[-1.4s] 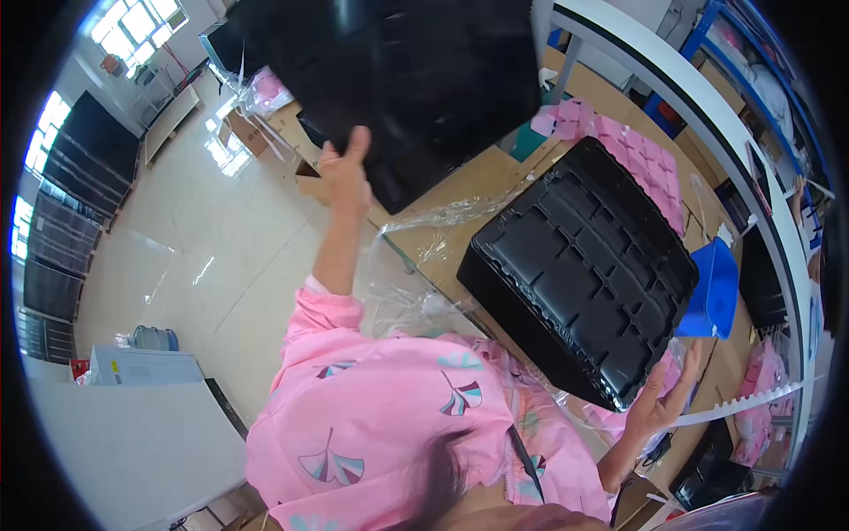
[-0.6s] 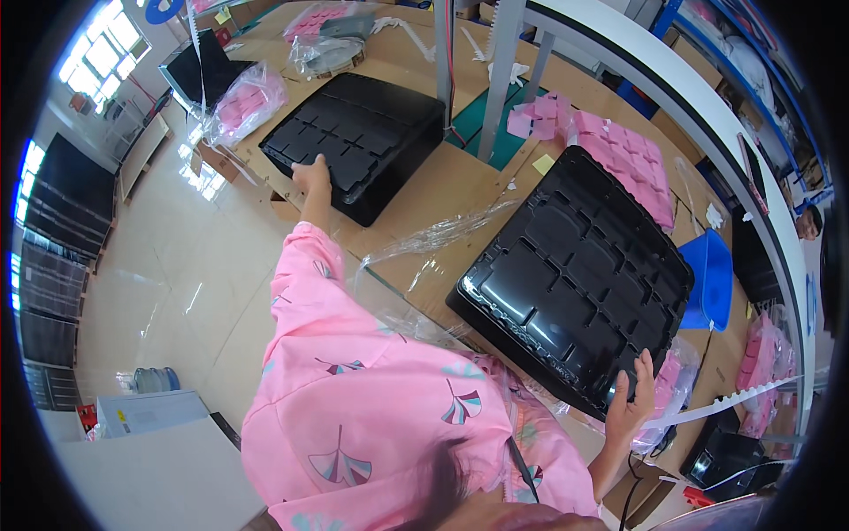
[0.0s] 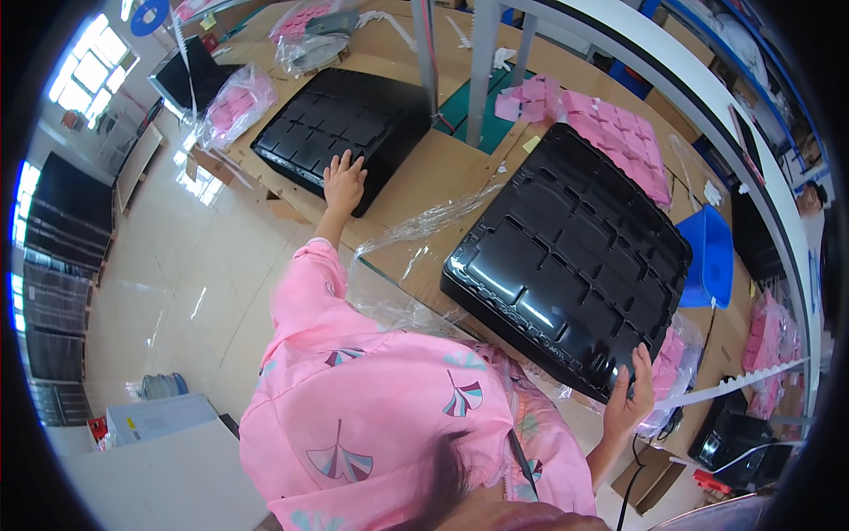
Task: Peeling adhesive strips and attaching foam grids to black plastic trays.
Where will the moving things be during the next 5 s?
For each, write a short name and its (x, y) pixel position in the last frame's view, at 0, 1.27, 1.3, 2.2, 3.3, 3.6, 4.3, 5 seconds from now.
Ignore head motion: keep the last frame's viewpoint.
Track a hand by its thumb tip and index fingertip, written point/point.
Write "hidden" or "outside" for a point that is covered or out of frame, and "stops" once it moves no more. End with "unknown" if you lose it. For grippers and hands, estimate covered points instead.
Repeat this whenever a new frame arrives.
long white notched adhesive strip: (716, 390) (744, 392) (742, 391) (696, 414) (660, 381) (658, 378) (667, 374) (666, 339)
left hand: (363, 173)/(359, 159) (719, 385)/(728, 365) (718, 381)/(725, 362) (680, 375)/(676, 366) (650, 343)/(646, 336) (647, 339)/(643, 333) (652, 340)/(649, 335) (653, 317)/(651, 313)
right hand: (629, 368)/(640, 353) (628, 384)/(652, 370) (628, 384)/(648, 371) (658, 386)/(677, 385) (634, 364)/(633, 362) (620, 358)/(620, 354) (628, 357)/(639, 343) (653, 345)/(661, 344)

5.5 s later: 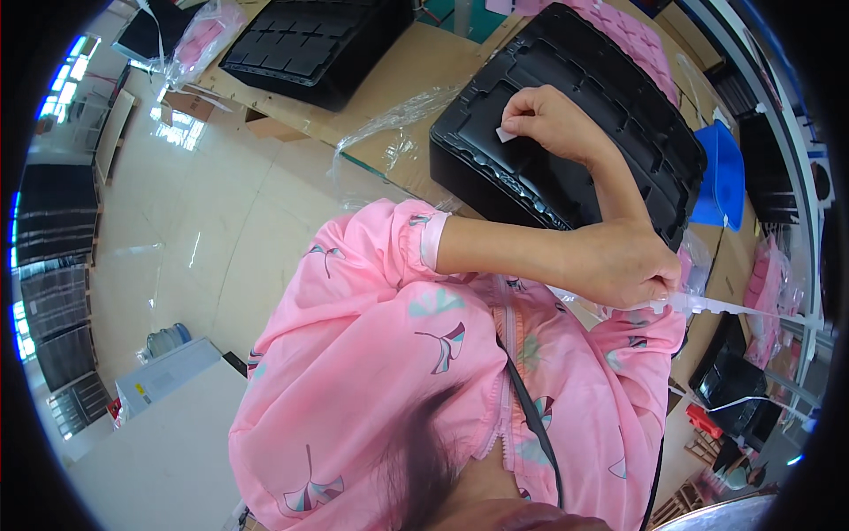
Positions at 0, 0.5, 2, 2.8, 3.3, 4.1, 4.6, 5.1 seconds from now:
long white notched adhesive strip: (685, 303) (683, 290) (720, 194) (731, 175) (722, 196) (706, 213) (765, 260) (765, 260)
small white adhesive tab: hidden hidden (698, 224) (694, 175) (690, 154) stops
small white adhesive tab: hidden hidden hidden hidden hidden (644, 228) (658, 104) (574, 42)
left hand: (661, 294)/(660, 291) (660, 283)/(657, 281) (679, 176)/(676, 173) (669, 158)/(665, 153) (678, 179)/(676, 175) (682, 200)/(678, 196) (640, 213)/(645, 193) (494, 133)/(496, 121)
right hand: (511, 126)/(511, 126) (495, 135)/(499, 128) (699, 230)/(704, 228) (682, 151)/(682, 150) (704, 162)/(708, 157) (636, 240)/(650, 240) (670, 112)/(669, 108) (575, 35)/(578, 37)

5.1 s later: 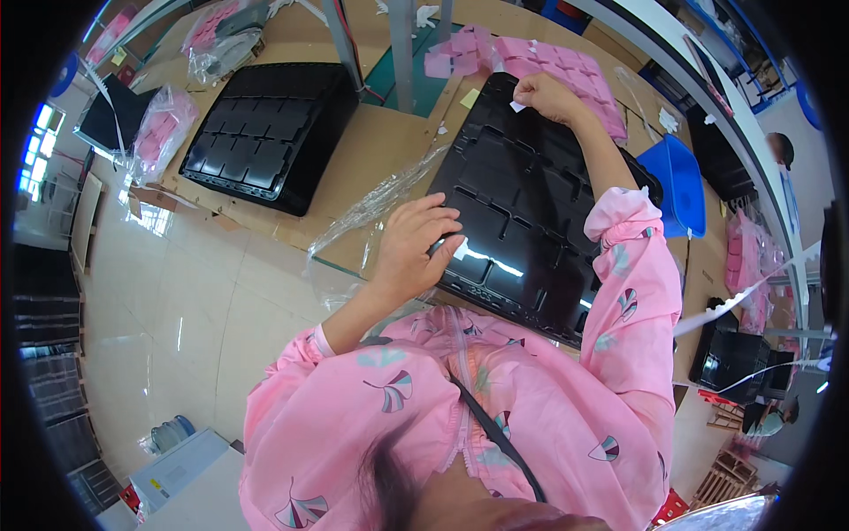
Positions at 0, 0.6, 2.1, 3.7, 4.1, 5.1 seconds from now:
small white adhesive tab: (460, 250) (460, 250) (457, 246) (456, 256) (503, 280) (555, 296)
left hand: (456, 240)/(456, 228) (456, 241)/(456, 231) (453, 226)/(454, 229) (445, 250)/(438, 246) (489, 260)/(483, 265) (547, 283)/(543, 280)
right hand: (518, 99)/(520, 100) (515, 99)/(516, 97) (617, 277)/(617, 267) (614, 281)/(614, 274) (615, 315)/(616, 309) (604, 318)/(607, 317)

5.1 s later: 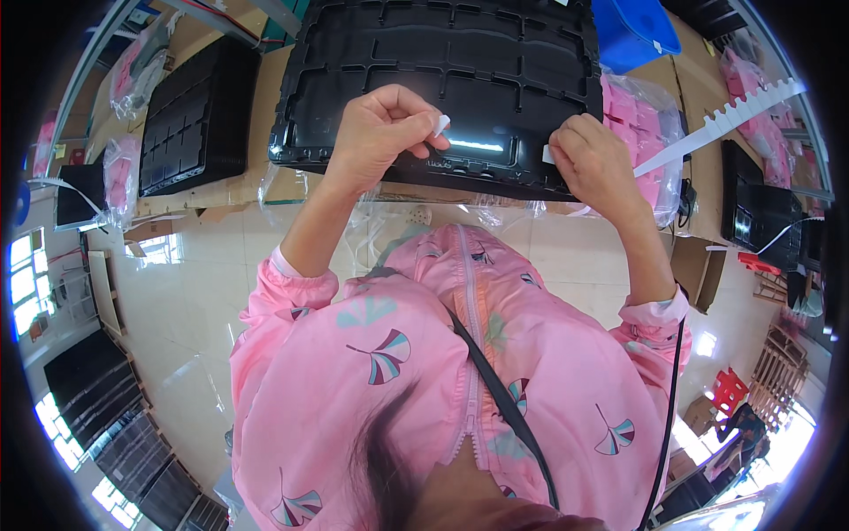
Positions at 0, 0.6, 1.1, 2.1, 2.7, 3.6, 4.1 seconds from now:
small white adhesive tab: (548, 154) (548, 158) (505, 87) hidden hidden hidden hidden
small white adhesive tab: (440, 125) (441, 115) (486, 88) (463, 57) (464, 62) stops
left hand: (434, 117)/(432, 117) (437, 110)/(432, 111) (495, 65)/(513, 78) (476, 24)/(484, 51) (479, 28)/(484, 54) (484, 34)/(487, 57) (485, 34)/(490, 57)
right hand: (558, 148)/(561, 146) (565, 157)/(566, 154) (519, 93)/(517, 90) (572, 2)/(571, 1) (573, 1)/(575, 4) (573, 3)/(575, 6) (573, 7)/(575, 11)

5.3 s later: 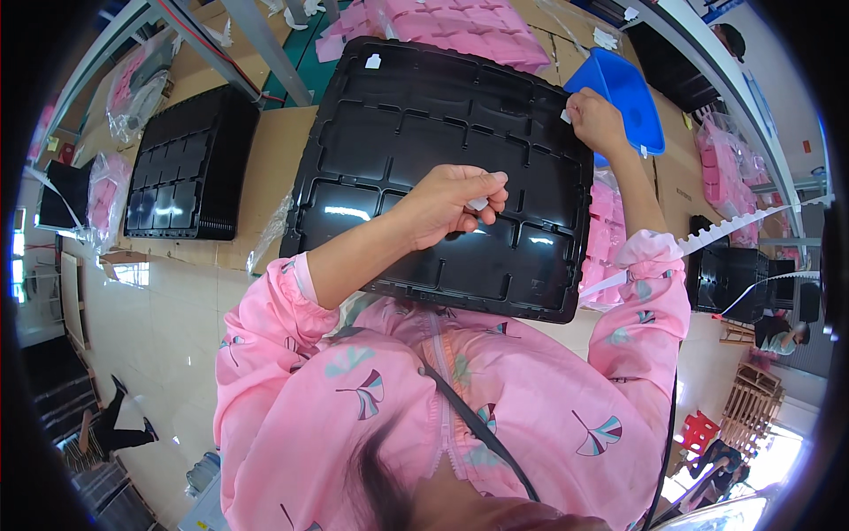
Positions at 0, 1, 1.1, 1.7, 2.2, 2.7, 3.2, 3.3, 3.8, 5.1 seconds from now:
small white adhesive tab: hidden (467, 192) (464, 189) (442, 155) (444, 158) (446, 160) (449, 160) (448, 159) (444, 168) hidden
small white adhesive tab: (566, 115) (477, 180) (477, 180) hidden hidden hidden hidden hidden hidden hidden
small white adhesive tab: (373, 61) (373, 61) (373, 61) (373, 61) (370, 63) (366, 65) (359, 69) (359, 82) (435, 130) hidden
right hand: (575, 110)/(574, 111) (491, 178)/(488, 176) (485, 177)/(480, 175) (390, 52)/(387, 49) (391, 52)/(391, 50) (386, 56)/(391, 57) (385, 69)/(388, 66) (389, 79)/(392, 78) (468, 134)/(467, 131) (569, 224)/(574, 225)

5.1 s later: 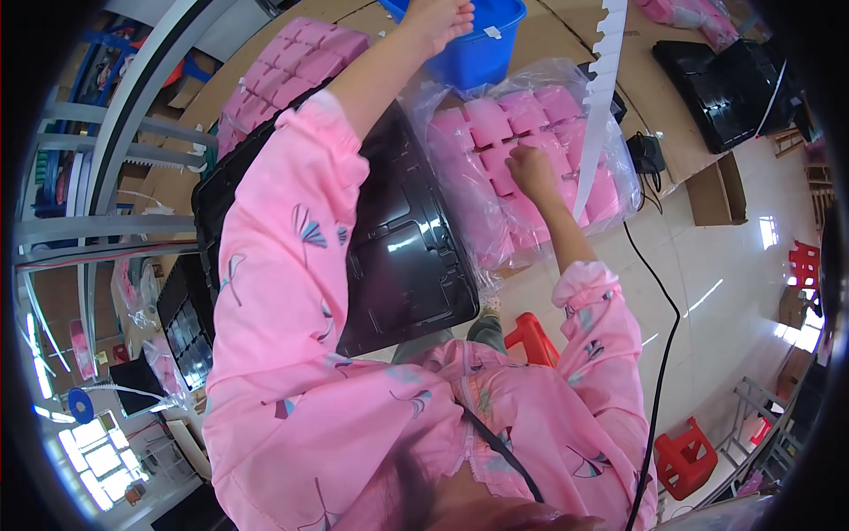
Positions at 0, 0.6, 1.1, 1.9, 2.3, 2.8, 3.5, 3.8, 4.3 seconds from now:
pink foam grid sheet: (524, 162) (526, 159) (509, 137) (317, 227) (308, 226) (304, 229) (301, 228) (296, 230) (294, 240)
left hand: outside/(462, 4) (415, 103)/(434, 103) (428, 109)/(452, 120) (247, 237)/(227, 205) (242, 265)/(226, 237) (249, 286)/(234, 259) (249, 287)/(235, 261) (249, 292)/(233, 265) (247, 300)/(225, 269)
right hand: (505, 163)/(515, 158) (511, 162)/(515, 160) (575, 103)/(573, 107) (333, 159)/(335, 121) (423, 177)/(450, 128) (410, 185)/(418, 142) (400, 191)/(405, 149) stops

